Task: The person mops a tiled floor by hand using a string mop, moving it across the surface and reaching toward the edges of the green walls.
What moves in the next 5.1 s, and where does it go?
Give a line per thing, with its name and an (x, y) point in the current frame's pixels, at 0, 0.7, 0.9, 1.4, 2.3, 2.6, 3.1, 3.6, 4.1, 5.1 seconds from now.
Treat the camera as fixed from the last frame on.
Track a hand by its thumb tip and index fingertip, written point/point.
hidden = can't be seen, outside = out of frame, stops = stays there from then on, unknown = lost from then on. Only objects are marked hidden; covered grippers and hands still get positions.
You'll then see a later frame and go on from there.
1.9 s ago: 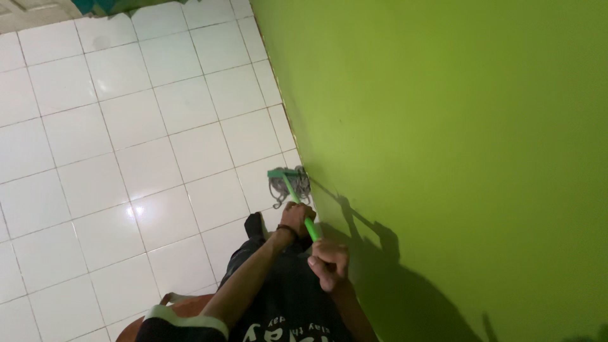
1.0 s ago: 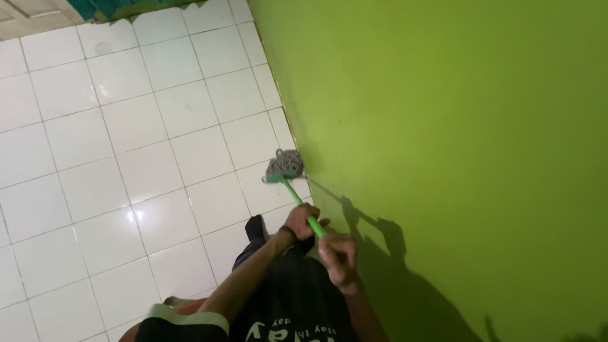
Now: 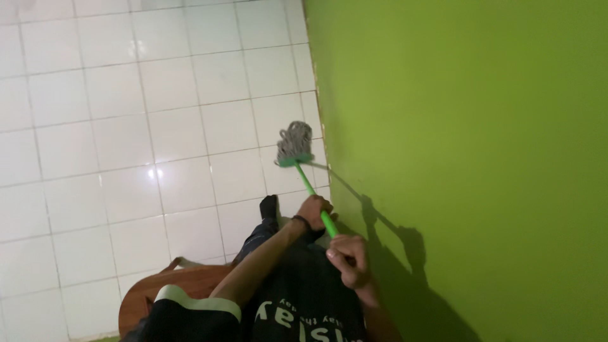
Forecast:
string mop with green handle: (301, 172) (196, 199) (150, 202) (187, 190) (177, 193) (137, 211) (194, 178) (216, 176) (138, 186) (245, 160)
left hand: (335, 218)/(325, 216) (250, 221)/(246, 227) (221, 219)/(221, 220) (251, 212)/(243, 215) (241, 209)/(237, 212) (207, 212)/(203, 219) (265, 193)/(255, 196) (265, 204)/(261, 202) (215, 200)/(209, 204) (290, 185)/(282, 184)
right hand: (331, 253)/(347, 260) (220, 265)/(243, 263) (191, 245)/(204, 247) (186, 244)/(209, 251) (218, 228)/(239, 224) (184, 233)/(206, 227) (224, 214)/(244, 219) (211, 223)/(234, 216) (189, 209)/(209, 213) (261, 194)/(280, 193)

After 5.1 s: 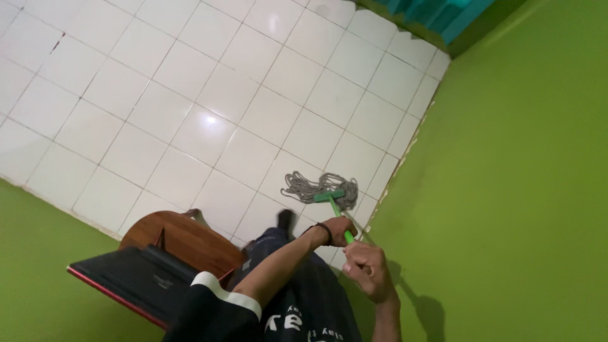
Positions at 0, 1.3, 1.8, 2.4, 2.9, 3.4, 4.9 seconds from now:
string mop with green handle: (334, 205) (202, 150) (228, 168) (178, 147) (181, 143) (254, 162) (162, 113)
left hand: (350, 243)/(343, 236) (268, 181)/(264, 179) (270, 205)/(263, 202) (235, 189)/(226, 190) (247, 170)/(238, 174) (295, 196)/(284, 195) (227, 160)/(218, 161)
right hand: (349, 266)/(364, 274) (254, 198)/(266, 205) (221, 209)/(243, 210) (188, 214)/(207, 213) (222, 184)/(237, 193) (252, 198)/(274, 204) (174, 155)/(189, 167)

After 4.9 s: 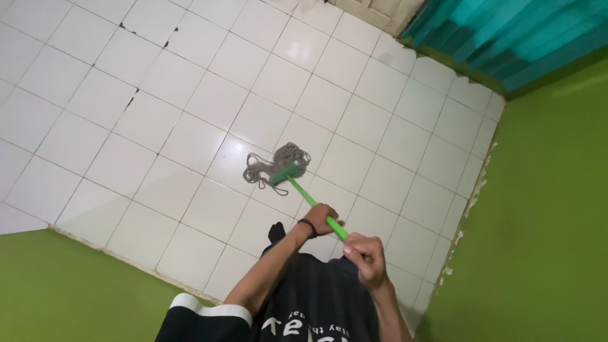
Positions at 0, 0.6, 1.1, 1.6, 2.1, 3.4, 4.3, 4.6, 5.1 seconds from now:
string mop with green handle: (296, 186) (320, 202) (320, 198) (329, 212) (331, 181) (313, 183) (306, 162) (310, 172) (305, 198)
left hand: (342, 224)/(331, 224) (343, 247)/(332, 245) (336, 245)/(328, 244) (337, 255)/(339, 251) (323, 232)/(315, 228) (300, 232)/(298, 225) (297, 210)/(291, 206) (305, 222)/(298, 215) (303, 239)/(298, 233)
right hand: (346, 251)/(357, 260) (343, 284)/(362, 293) (332, 278)/(351, 291) (345, 282)/(364, 300) (311, 264)/(324, 281) (282, 238)/(284, 263) (274, 242)/(285, 259) (285, 240)/(294, 260) (298, 245)/(304, 266)

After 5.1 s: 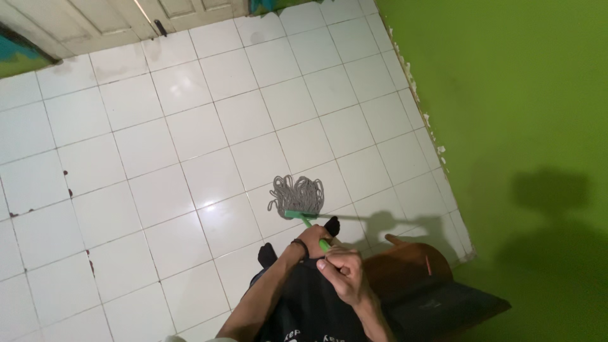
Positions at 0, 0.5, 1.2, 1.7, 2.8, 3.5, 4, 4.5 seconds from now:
string mop with green handle: (303, 218) (298, 190) (319, 221) (326, 226) (396, 235) (433, 222) (476, 222) (486, 158)
left hand: (332, 248)/(325, 246) (317, 234)/(311, 233) (319, 263)/(322, 253) (329, 262)/(326, 255) (366, 273)/(364, 263) (405, 249)/(406, 248) (431, 249)/(417, 242) (449, 203)/(438, 202)
right hand: (321, 262)/(340, 274) (306, 273)/(326, 283) (319, 269)/(334, 286) (332, 257)/(341, 281) (353, 278)/(352, 293) (402, 255)/(396, 259) (432, 244)/(430, 259) (484, 223)/(490, 234)

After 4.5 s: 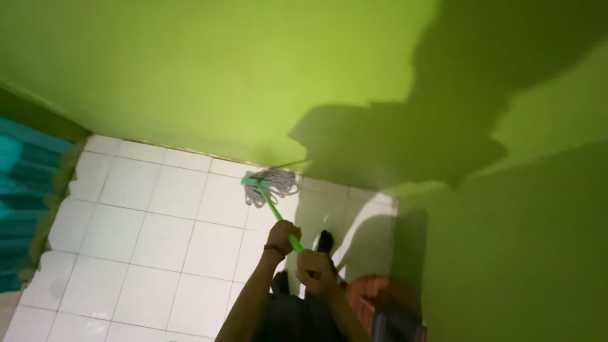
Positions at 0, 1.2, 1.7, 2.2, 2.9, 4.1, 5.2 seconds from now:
string mop with green handle: (268, 199) (312, 167) (253, 161) (266, 174) (247, 163) (252, 161) (268, 185)
left hand: (300, 230)/(294, 238) (343, 196)/(338, 203) (285, 182)/(282, 188) (306, 195)/(299, 202) (285, 191)/(282, 196) (294, 170)/(289, 176) (307, 198)/(304, 202)
right hand: (295, 272)/(307, 272) (338, 197)/(347, 202) (292, 195)/(297, 198) (298, 196)/(311, 203) (282, 208)/(297, 202) (290, 190)/(300, 187) (321, 234)/(332, 218)

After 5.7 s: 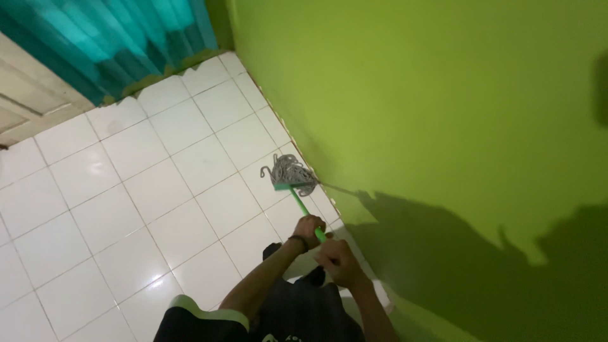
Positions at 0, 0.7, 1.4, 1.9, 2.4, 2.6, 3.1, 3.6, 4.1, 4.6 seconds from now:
string mop with green handle: (295, 195) (318, 206) (333, 247) (303, 229) (323, 243) (316, 226) (320, 214) (313, 205) (318, 223) (328, 219)
left hand: (329, 235)/(319, 234) (351, 238)/(351, 239) (373, 260)/(367, 263) (348, 251)/(343, 255) (361, 261)/(360, 260) (353, 249)/(351, 250) (373, 248)/(363, 246) (350, 238)/(347, 236) (360, 232)/(348, 236) (366, 226)/(362, 229)
right hand: (317, 254)/(330, 261) (363, 271)/(378, 277) (388, 303)/(407, 296) (355, 300)/(368, 295) (375, 305)/(394, 295) (366, 294)/(384, 289) (386, 284)/(402, 283) (358, 281)/(374, 277) (361, 258)/(376, 259) (373, 258)/(384, 259)

